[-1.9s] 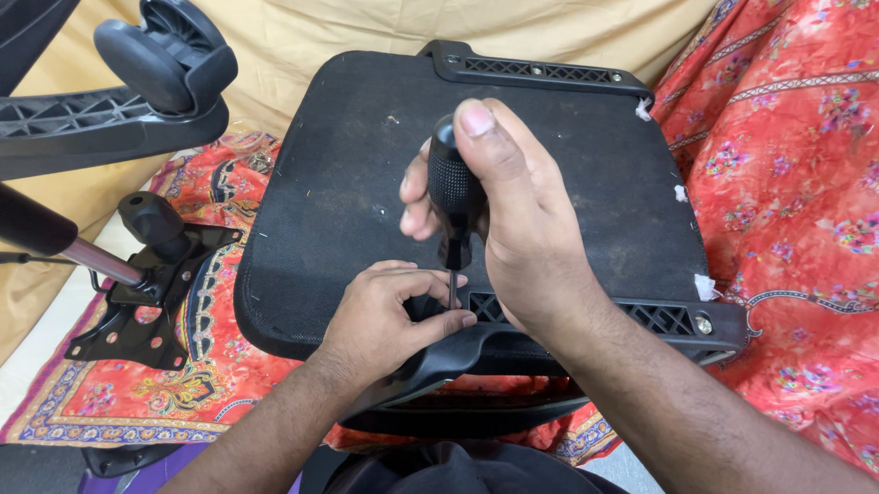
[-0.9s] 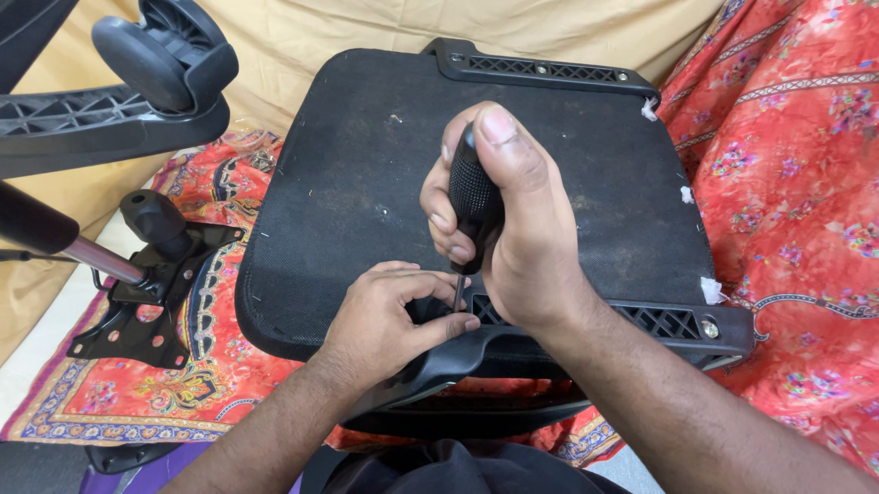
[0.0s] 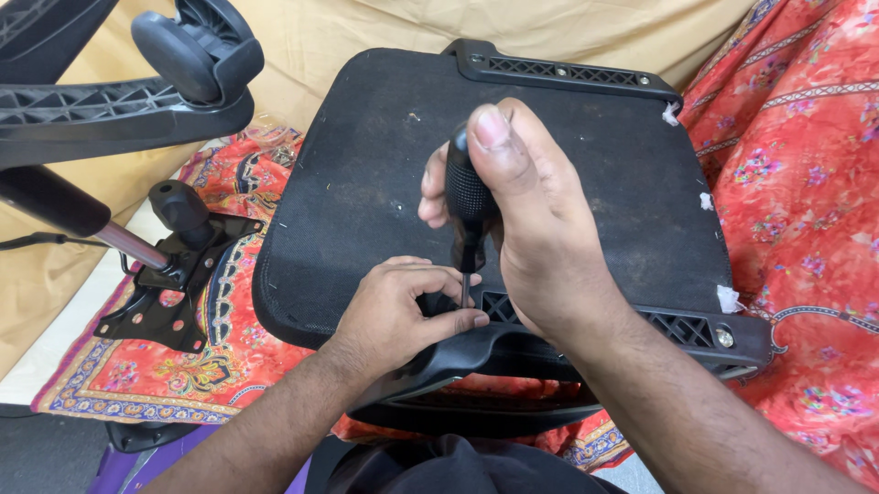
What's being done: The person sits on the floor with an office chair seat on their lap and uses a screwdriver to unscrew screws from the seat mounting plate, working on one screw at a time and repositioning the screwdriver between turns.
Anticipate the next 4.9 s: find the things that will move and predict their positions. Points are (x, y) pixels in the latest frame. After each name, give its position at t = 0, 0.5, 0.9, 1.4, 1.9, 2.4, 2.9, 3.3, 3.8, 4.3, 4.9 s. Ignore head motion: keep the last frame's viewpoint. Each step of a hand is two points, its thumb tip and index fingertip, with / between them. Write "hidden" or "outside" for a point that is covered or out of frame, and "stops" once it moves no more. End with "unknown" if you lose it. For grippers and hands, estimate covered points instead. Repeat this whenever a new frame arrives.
black-handled screwdriver: (468, 210) (474, 212) (485, 205) (481, 208) (484, 210) (493, 208) (493, 207) (490, 210) (494, 207) (494, 204) (500, 212)
right hand: (488, 105)/(459, 164) (504, 111)/(475, 168) (530, 106)/(460, 161) (524, 113)/(476, 168) (524, 117)/(480, 174) (535, 111)/(480, 152) (543, 109)/(475, 166) (546, 139)/(480, 184) (539, 118)/(481, 158) (552, 110)/(480, 163) (547, 119)/(477, 170)

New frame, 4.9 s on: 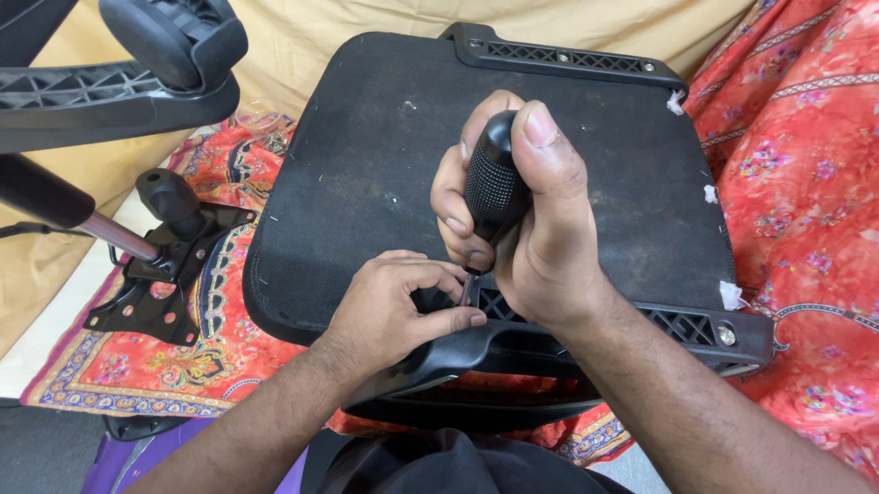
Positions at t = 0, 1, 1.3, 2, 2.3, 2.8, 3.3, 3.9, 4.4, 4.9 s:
black-handled screwdriver: (493, 202) (494, 193) (475, 194) (485, 185) (497, 193) (498, 203) (496, 202) (501, 188) (472, 174) (465, 186)
right hand: (543, 103)/(471, 158) (545, 84)/(489, 145) (523, 95)/(473, 158) (542, 84)/(469, 148) (562, 81)/(469, 161) (551, 93)/(471, 188) (554, 91)/(470, 179) (567, 61)/(477, 162) (512, 57)/(454, 140) (484, 88)/(442, 158)

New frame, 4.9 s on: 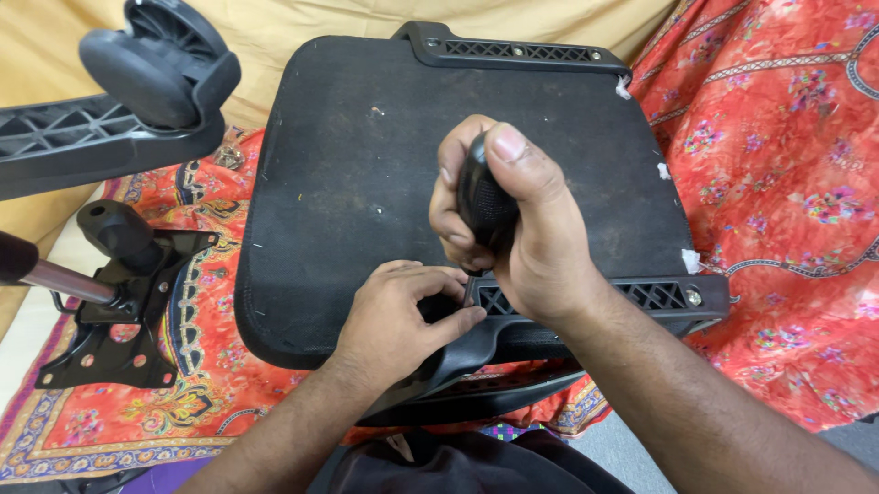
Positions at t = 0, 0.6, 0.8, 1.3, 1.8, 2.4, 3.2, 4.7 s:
black-handled screwdriver: (485, 209) (480, 210) (493, 203) (485, 200) (512, 187) (511, 199) (486, 212) (504, 201)
left hand: (481, 316)/(457, 304) (477, 317)/(454, 308) (479, 317)/(457, 305) (480, 318)/(462, 306) (478, 321)/(461, 304) (477, 323)/(459, 307) (479, 322)/(459, 310) (481, 343)/(468, 289)
right hand: (503, 122)/(455, 181) (501, 114)/(468, 176) (525, 119)/(477, 172) (508, 112)/(466, 179) (579, 81)/(472, 153) (572, 112)/(475, 196) (511, 126)/(460, 181) (542, 124)/(482, 165)

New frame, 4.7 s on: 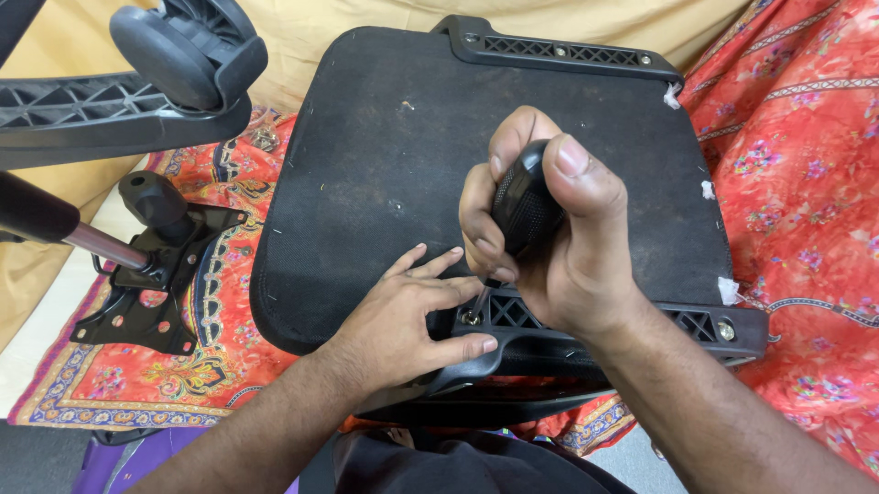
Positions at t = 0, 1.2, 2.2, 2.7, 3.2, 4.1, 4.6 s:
black-handled screwdriver: (522, 214) (513, 210) (508, 206) (496, 199) (515, 196) (488, 196) (515, 202)
left hand: (489, 353)/(481, 295) (487, 352)/(478, 297) (489, 352)/(480, 297) (491, 351)/(480, 296) (491, 352)/(482, 292) (494, 352)/(487, 290) (484, 330)/(485, 307)
right hand: (570, 136)/(503, 172) (563, 127)/(497, 178) (552, 156)/(524, 158) (533, 169)/(510, 146) (536, 156)/(532, 136) (529, 188)/(464, 155) (584, 167)/(479, 210)

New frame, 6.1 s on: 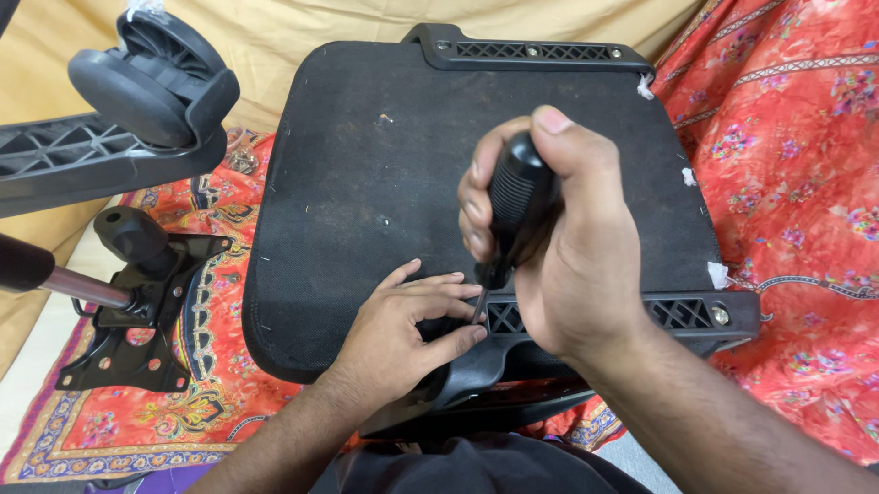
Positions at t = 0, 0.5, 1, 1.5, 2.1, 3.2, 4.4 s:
black-handled screwdriver: (514, 209) (504, 219) (521, 234) (491, 234) (483, 232) (488, 205) (468, 231)
right hand: (560, 117)/(489, 180) (520, 113)/(477, 176) (522, 148)/(485, 235) (504, 141)/(463, 190) (529, 198)/(450, 181) (539, 186)/(467, 152) (449, 286)/(461, 216)

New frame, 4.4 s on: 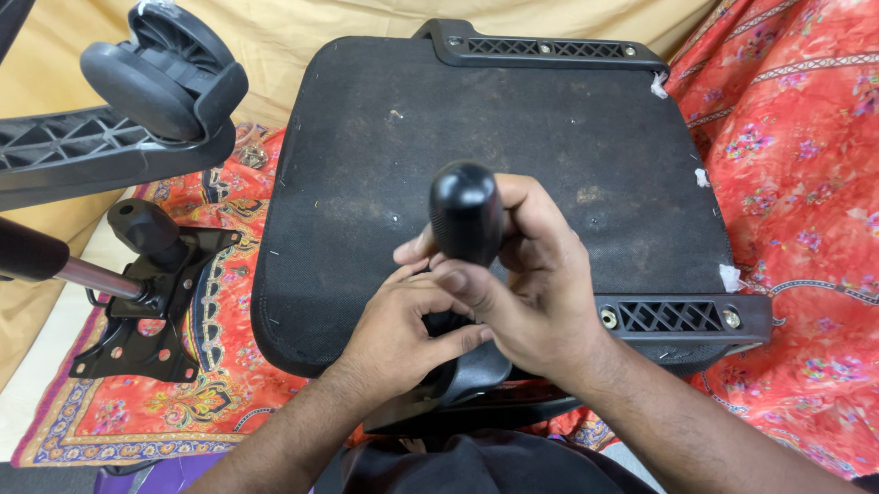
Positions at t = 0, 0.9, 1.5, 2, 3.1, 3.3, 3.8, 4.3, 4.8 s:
black-handled screwdriver: (466, 225) (518, 222) (501, 208) (517, 220) (499, 221) (513, 224) (503, 228) (477, 222) (501, 219)
left hand: (484, 339)/(467, 319) (481, 335)/(473, 318) (479, 332)/(470, 321) (480, 337)/(473, 322) (480, 337)/(469, 323) (477, 339)/(471, 321) (482, 339)/(472, 322) (482, 338)/(470, 325) (482, 350)/(476, 297)
right hand: (446, 280)/(459, 211) (605, 188)/(475, 237) (530, 130)/(468, 192) (570, 119)/(471, 200) (528, 132)/(469, 194) (539, 136)/(475, 216) (520, 156)/(472, 207) (505, 138)/(453, 180) (516, 126)/(463, 183)

